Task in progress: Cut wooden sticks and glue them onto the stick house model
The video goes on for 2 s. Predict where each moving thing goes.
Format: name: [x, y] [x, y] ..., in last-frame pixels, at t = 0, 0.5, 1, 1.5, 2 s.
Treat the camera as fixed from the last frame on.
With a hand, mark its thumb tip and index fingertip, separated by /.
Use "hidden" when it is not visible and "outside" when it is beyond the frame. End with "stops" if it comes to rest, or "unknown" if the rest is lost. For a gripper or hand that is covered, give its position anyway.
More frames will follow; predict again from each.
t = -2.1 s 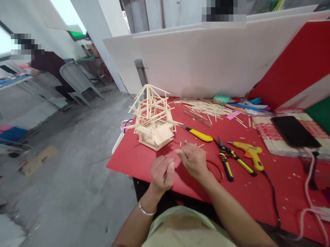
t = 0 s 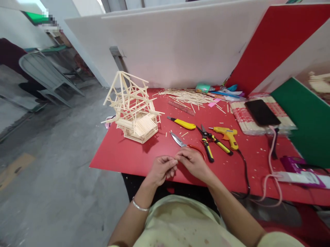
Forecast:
scissors with yellow and red handles: [186, 147] [185, 148] [187, 158] [178, 162] [185, 165]
short wooden stick piece: hidden [159, 151] [163, 150] [161, 150] [171, 152]
left hand: [177, 161]/[176, 164] [160, 151]/[159, 152] [163, 152]/[164, 153] [163, 154]/[167, 156] [174, 156]/[176, 159]
right hand: [178, 156]/[177, 162] [193, 158]/[189, 144] [182, 164]/[184, 147] [173, 168]/[173, 153] [185, 169]/[179, 159]

